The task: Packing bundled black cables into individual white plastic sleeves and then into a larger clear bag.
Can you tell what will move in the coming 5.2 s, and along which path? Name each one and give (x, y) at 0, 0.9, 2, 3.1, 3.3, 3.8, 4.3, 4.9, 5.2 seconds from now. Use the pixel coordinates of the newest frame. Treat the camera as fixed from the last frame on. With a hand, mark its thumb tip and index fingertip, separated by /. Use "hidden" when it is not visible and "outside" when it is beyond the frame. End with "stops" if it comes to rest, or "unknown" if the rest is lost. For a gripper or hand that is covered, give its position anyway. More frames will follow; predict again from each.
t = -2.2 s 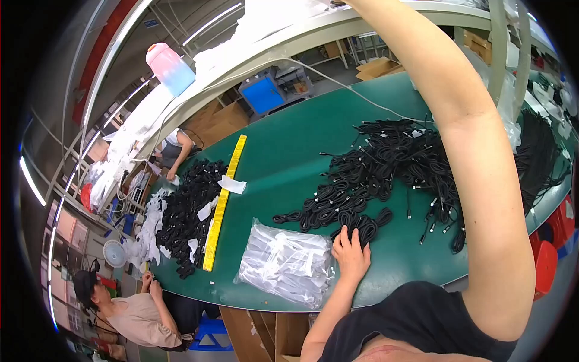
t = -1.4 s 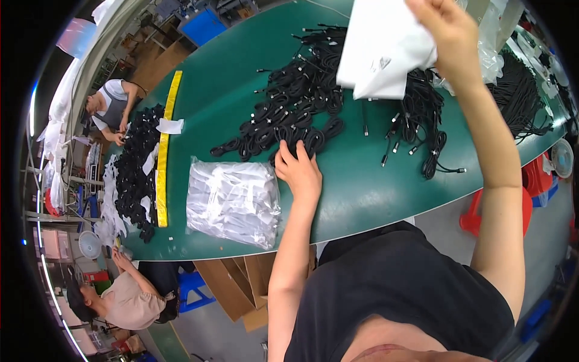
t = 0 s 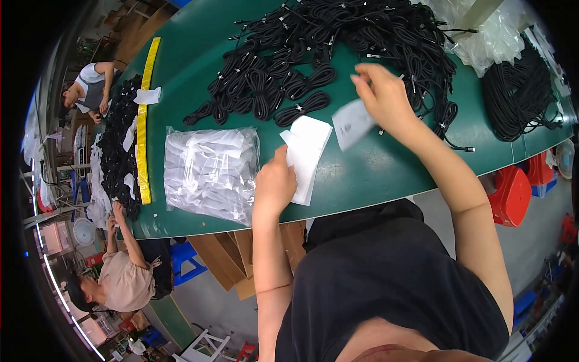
stack of white plastic sleeves: (306, 156) (303, 143) (313, 134) stops
white plastic sleeve: (353, 123) (359, 89) stops
white plastic sleeve: hidden hidden (318, 165) (325, 165) (319, 161) (312, 148) (222, 117) stops
bundled black cable: (302, 108) (293, 111) (328, 147) (321, 163) (307, 145) hidden hidden hidden hidden
bundled black cable: (312, 81) (312, 81) (312, 81) (312, 81) (312, 81) (312, 81) (307, 86) (361, 115) (366, 122)
left hand: (291, 169)/(283, 150) (311, 138)/(305, 135) (312, 159)/(310, 153) (311, 159)/(311, 155) (291, 148)/(298, 145) (266, 134)/(270, 133) (231, 123)/(215, 123) (327, 148)/(323, 141) (329, 147)/(327, 143)
right hand: (356, 80)/(359, 69) (317, 111)/(308, 97) (358, 150)/(341, 142) (344, 138)/(344, 117) (339, 178)/(339, 154) (329, 111)/(322, 94) (327, 87)/(310, 73) (377, 128)/(367, 106) (380, 134)/(371, 115)

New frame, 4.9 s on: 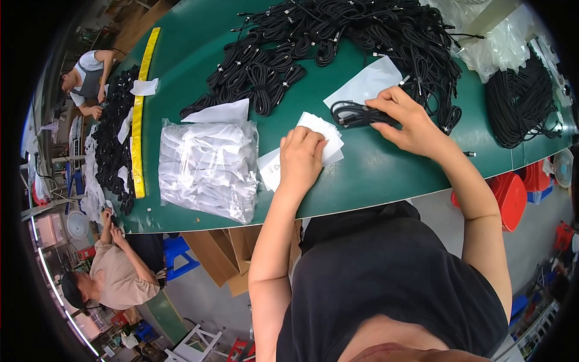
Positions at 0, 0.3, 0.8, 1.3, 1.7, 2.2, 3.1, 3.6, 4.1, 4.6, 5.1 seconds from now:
white plastic sleeve: hidden hidden (321, 154) (325, 150) (323, 155) (321, 156) (318, 143) (243, 97) (247, 102) stops
bundled black cable: (364, 114) (368, 122) (361, 133) (364, 132) (361, 136) (361, 142) hidden hidden hidden hidden hidden
bundled black cable: hidden hidden hidden hidden hidden hidden hidden hidden (287, 83) (285, 92) (335, 108)
left hand: (326, 146)/(323, 139) (328, 145)/(327, 141) (320, 143)/(316, 142) (324, 150)/(322, 145) (320, 150)/(320, 146) (316, 151)/(316, 147) (293, 123)/(292, 122) (229, 93)/(225, 89) (320, 140)/(316, 136) (308, 141)/(306, 141) (304, 142)/(303, 139)
right hand: (379, 128)/(370, 105) (382, 134)/(374, 115) (380, 143)/(372, 125) (380, 144)/(373, 125) (378, 149)/(372, 127) (375, 150)/(365, 130) (364, 107)/(363, 76) (376, 101)/(362, 88) (343, 98)/(327, 88) (307, 89)/(303, 82) (355, 121)/(356, 106)

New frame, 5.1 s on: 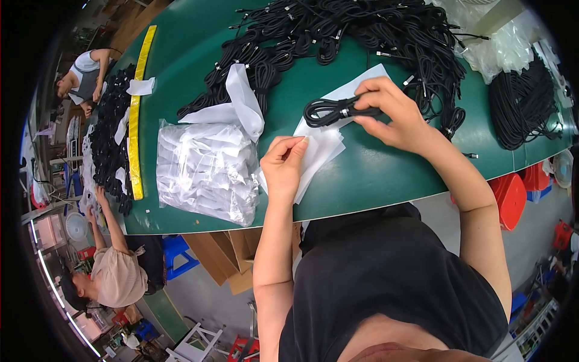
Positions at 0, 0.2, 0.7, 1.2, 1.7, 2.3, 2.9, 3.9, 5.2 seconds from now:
white plastic sleeve: (351, 91) (351, 91) (351, 91) (351, 91) (351, 91) (351, 91) (336, 102) (270, 166) (320, 159)
white plastic sleeve: (312, 156) (312, 159) (318, 158) (321, 154) (325, 157) (263, 107) (276, 83) stops
bundled black cable: (339, 110) (349, 127) (348, 125) (350, 128) (339, 150) hidden hidden hidden hidden
bundled black cable: hidden hidden hidden hidden hidden (264, 70) (412, 48) (425, 110) (370, 147)
left hand: (306, 142)/(304, 140) (307, 142)/(305, 141) (310, 150)/(307, 145) (314, 151)/(310, 147) (322, 151)/(318, 146) (233, 107)/(238, 106) (383, 80)/(379, 74) (326, 158)/(340, 145) (320, 149)/(318, 146)
right hand: (359, 122)/(360, 107) (365, 137)/(365, 120) (353, 115)/(355, 112) (347, 120)/(355, 116) (332, 175)/(327, 137) (278, 81)/(269, 74) (428, 63)/(433, 46) (435, 129)/(442, 106) (390, 162)/(384, 142)

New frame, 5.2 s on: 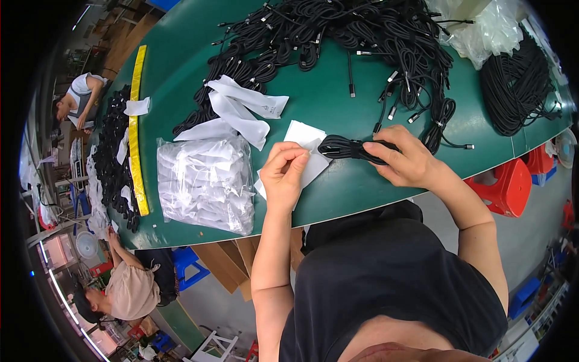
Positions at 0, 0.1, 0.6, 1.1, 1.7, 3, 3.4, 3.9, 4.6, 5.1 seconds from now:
white plastic sleeve: (309, 166) (314, 167) (313, 167) (346, 169) (255, 115) (255, 115) (255, 115) (255, 115) (255, 115) hidden
white plastic sleeve: hidden hidden hidden hidden hidden hidden (323, 177) (321, 183) (316, 164) (245, 125)
bundled black cable: (356, 149) (355, 156) (346, 170) (344, 166) hidden hidden hidden hidden hidden hidden
bundled black cable: hidden hidden hidden hidden (267, 78) (361, 131) (356, 160) (352, 182) (310, 160) hidden
left hand: (308, 156)/(306, 153) (309, 158)/(307, 155) (307, 158)/(306, 155) (323, 157)/(322, 155) (230, 129)/(225, 120) (323, 174)/(321, 170) (315, 170)/(313, 168) (318, 170)/(314, 168) (287, 159)/(289, 157) (202, 132)/(205, 125)
right hand: (380, 162)/(369, 144) (381, 165)/(368, 153) (379, 179)/(362, 178) (354, 203)/(332, 136) (280, 80)/(271, 76) (384, 147)/(378, 127) (386, 173)/(376, 166) (378, 198)/(366, 195) (320, 130)/(310, 104) (257, 95)/(259, 88)

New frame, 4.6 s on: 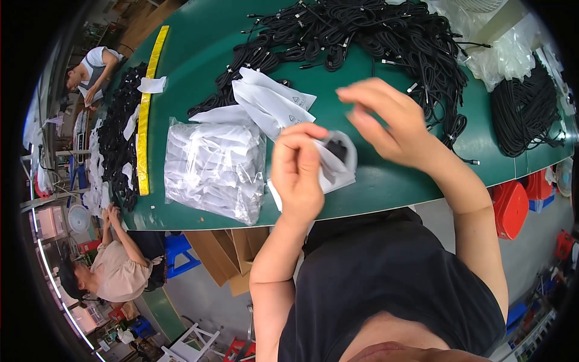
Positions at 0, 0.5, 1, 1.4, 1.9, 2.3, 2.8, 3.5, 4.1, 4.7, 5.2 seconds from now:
white plastic sleeve: (337, 158) (269, 112) (287, 110) (287, 110) (287, 110) (287, 110) (287, 110) hidden hidden hidden hidden
white plastic sleeve: hidden hidden hidden hidden (337, 174) (343, 175) (338, 180) (307, 124) (278, 85) stops
bundled black cable: hidden hidden (320, 72) (374, 119) (374, 161) (367, 165) hidden hidden hidden hidden hidden
bundled black cable: hidden hidden hidden hidden hidden hidden hidden hidden (307, 52) (369, 120) (371, 124)
left hand: (316, 147)/(316, 145) (228, 110)/(232, 104) (337, 166)/(331, 157) (335, 166)/(333, 163) (333, 165)/(330, 162) (338, 169)/(336, 164) (336, 167)/(332, 164) (278, 120)/(280, 119) outside outside (338, 164)/(334, 158)
right hand: (350, 124)/(344, 98) (279, 88)/(281, 81) (328, 58)/(334, 54) (401, 108)/(398, 104) (399, 157)/(401, 147) (383, 183)/(380, 172) (364, 212)/(352, 186) (276, 68)/(266, 63) (305, 57)/(307, 46) (375, 125)/(374, 115) (379, 129)/(379, 113)

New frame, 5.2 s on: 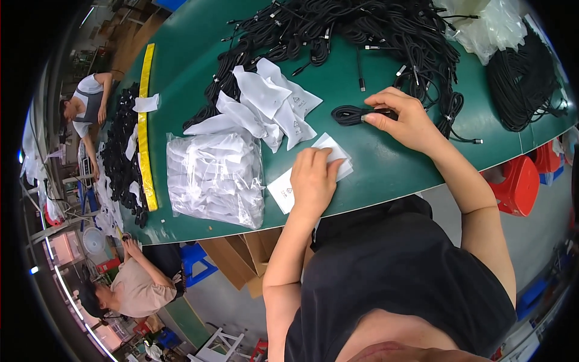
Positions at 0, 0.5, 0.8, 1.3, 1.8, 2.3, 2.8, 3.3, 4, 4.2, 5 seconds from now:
white plastic sleeve: hidden hidden (324, 165) (329, 170) (345, 173) (243, 109) (238, 111) stops
white plastic sleeve: hidden hidden hidden hidden hidden hidden hidden (326, 166) (327, 174) (329, 173) (255, 131)
bundled black cable: (362, 115) (363, 134) (360, 131) (349, 156) (351, 160) hidden hidden hidden hidden hidden hidden
bundled black cable: hidden hidden hidden hidden hidden (271, 57) (282, 54) (356, 125) (362, 167) (357, 165) hidden
left hand: (334, 160)/(329, 155) (326, 157)/(324, 154) (320, 155)/(318, 152) (322, 157)/(321, 152) (339, 162)/(336, 159) (213, 138)/(203, 129) (334, 161)/(327, 152) (322, 158)/(321, 155) (319, 166)/(318, 161) (321, 167)/(319, 164) (234, 150)/(220, 141)
right hand: (370, 119)/(369, 103) (375, 142)/(370, 125) (372, 143)/(371, 128) (375, 160)/(359, 153) (350, 182)/(332, 146) (286, 59)/(275, 54) (293, 57)/(289, 45) (389, 140)/(382, 129) (388, 174)/(377, 168) (378, 174)/(365, 166) (268, 65)/(258, 62)

